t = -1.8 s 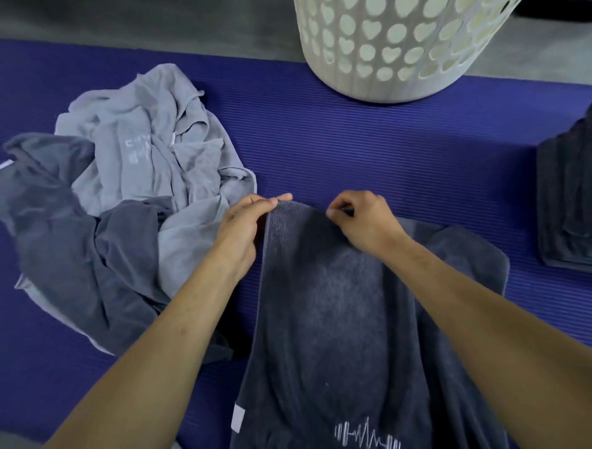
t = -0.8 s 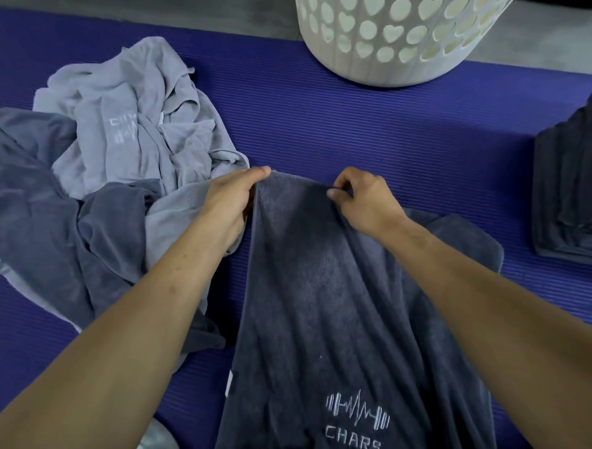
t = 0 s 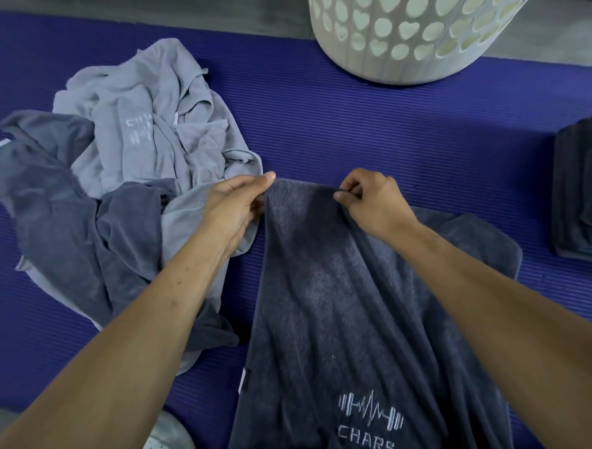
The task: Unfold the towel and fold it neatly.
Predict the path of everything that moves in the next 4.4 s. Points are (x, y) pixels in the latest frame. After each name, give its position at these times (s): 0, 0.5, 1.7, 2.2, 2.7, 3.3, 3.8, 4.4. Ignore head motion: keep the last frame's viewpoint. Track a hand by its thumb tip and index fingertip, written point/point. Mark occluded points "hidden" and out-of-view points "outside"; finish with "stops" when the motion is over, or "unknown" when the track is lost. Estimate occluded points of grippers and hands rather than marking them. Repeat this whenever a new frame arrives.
dark gray towel with logo: (370, 319) (369, 324) (368, 324) (367, 324) (368, 325) (371, 323) (375, 331) (366, 336)
left hand: (277, 177)/(273, 187) (284, 196)/(282, 194) (285, 201)/(287, 195) (286, 199)/(292, 192) (290, 189)/(293, 184) (293, 192)/(301, 188) (447, 221)/(450, 199) (419, 258)/(432, 251)
right hand: (338, 191)/(342, 194) (342, 188)/(342, 191) (303, 200)/(297, 195) (313, 194)/(308, 195) (312, 186)/(308, 186) (376, 209)/(366, 207) (503, 256)/(505, 228) (523, 249)/(514, 247)

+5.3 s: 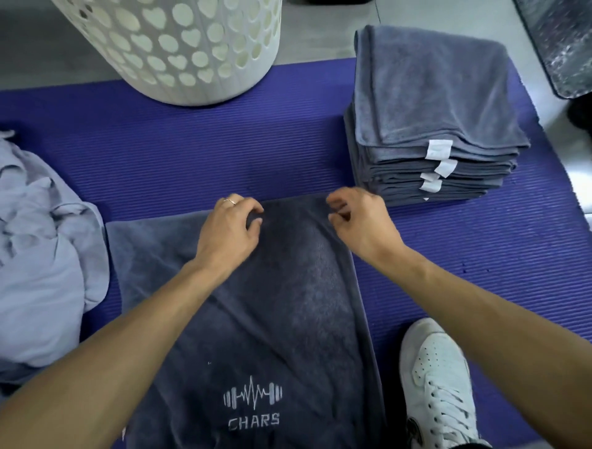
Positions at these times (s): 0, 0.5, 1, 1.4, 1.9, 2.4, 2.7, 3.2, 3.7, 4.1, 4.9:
dark gray towel with logo: (248, 324) (248, 386) (248, 386) (254, 344) (260, 372) (252, 390) (255, 392) (253, 384) (251, 383) (250, 360) (261, 308)
left hand: (258, 218)/(260, 211) (292, 337)/(298, 343) outside outside outside outside outside outside outside outside (315, 214)/(323, 213)
right hand: (338, 213)/(329, 202) (376, 375)/(368, 359) outside outside outside outside outside outside outside outside (353, 323)/(369, 336)

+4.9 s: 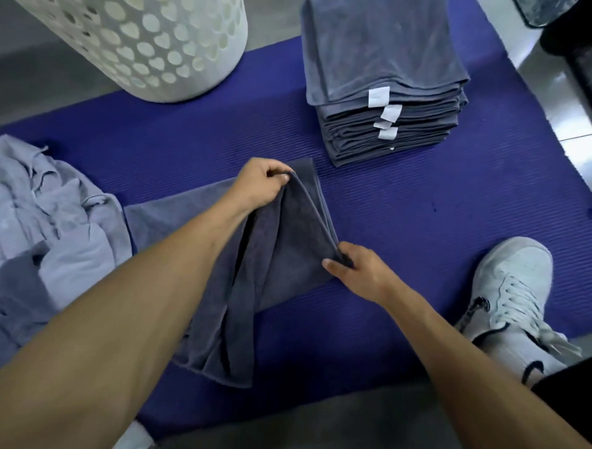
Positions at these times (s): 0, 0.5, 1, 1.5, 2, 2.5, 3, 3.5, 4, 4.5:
dark gray towel with logo: (254, 264) (265, 247) (261, 249) (238, 275) (166, 270) (189, 304) (151, 292) (178, 318) (178, 292) (201, 313)
left hand: (284, 175)/(293, 173) (292, 158)/(298, 156) (296, 165)/(296, 166) (224, 193)/(230, 189) outside unknown
right hand: (324, 261)/(340, 271) (335, 249)/(337, 260) (341, 257)/(341, 266) (340, 261)/(341, 274) unknown

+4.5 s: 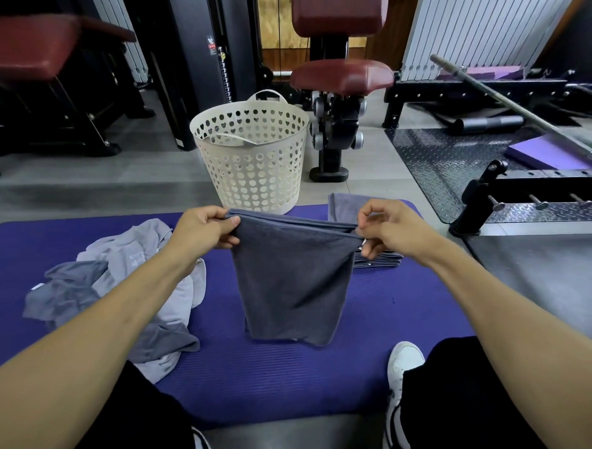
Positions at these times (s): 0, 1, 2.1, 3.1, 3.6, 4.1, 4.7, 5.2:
dark gray towel with logo: (292, 276) (294, 287) (287, 329) (283, 382) (287, 377) stops
left hand: (238, 220)/(235, 219) (238, 220)/(236, 223) (231, 252)/(222, 255) (236, 371)/(228, 375) (251, 344)/(246, 348) (260, 346)/(251, 339) (262, 351)/(255, 346) (264, 355)/(259, 342)
right hand: (360, 232)/(362, 230) (350, 242)/(363, 242) (343, 258)/(346, 262) (336, 360)/(339, 364) (323, 341)/(325, 344) (319, 344)/(326, 335) (317, 344)/(318, 341) (311, 343)/(314, 341)

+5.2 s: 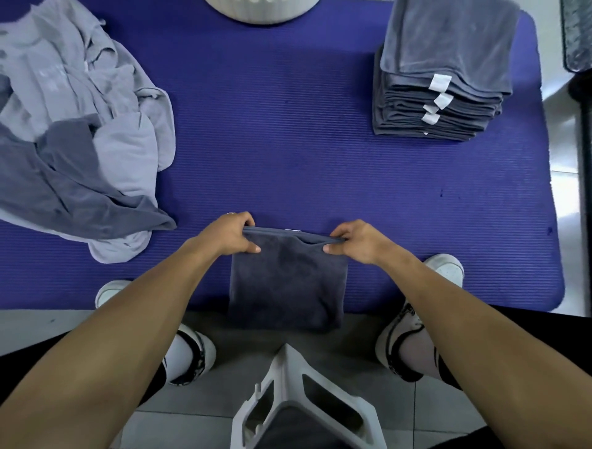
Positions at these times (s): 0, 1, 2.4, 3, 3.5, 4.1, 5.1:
dark gray towel with logo: (289, 278) (327, 197) (428, 43) (429, 46) (415, 60) (453, 29) (451, 33)
dark gray towel: (60, 181) (60, 181) hidden hidden hidden hidden (23, 171)
left hand: (259, 250)/(253, 231) (285, 209)/(289, 207) (378, 100)/(417, 53) (466, 41)/(465, 1) (453, 62)/(446, 19) (409, 52)/(414, 52) (136, 221)/(137, 201)
right hand: (322, 249)/(326, 243) (399, 208)/(406, 208) (486, 139)/(486, 95) (501, 124)/(490, 92) (470, 56)/(479, 31) (482, 62)/(469, 56) (186, 186)/(180, 186)

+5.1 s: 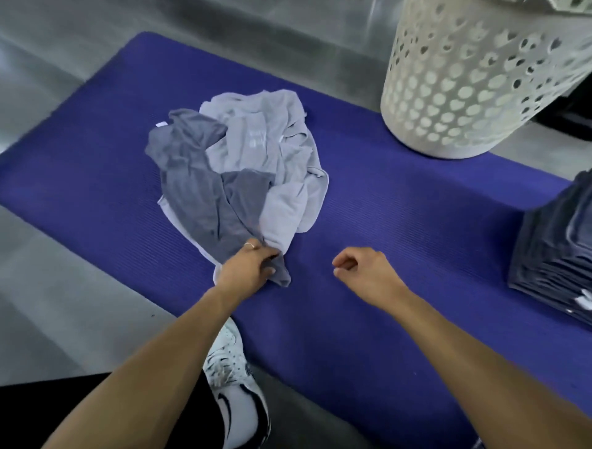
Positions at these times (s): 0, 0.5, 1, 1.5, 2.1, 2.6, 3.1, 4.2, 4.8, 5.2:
dark gray towel: (208, 194) (215, 183) (403, 308) outside (532, 330) outside (527, 329) (533, 247) (513, 237) (507, 283)
left hand: (270, 270)/(276, 253) (284, 245)/(288, 239) (507, 246)/(568, 276) unknown
right hand: (337, 268)/(332, 266) (368, 290)/(367, 285) outside unknown

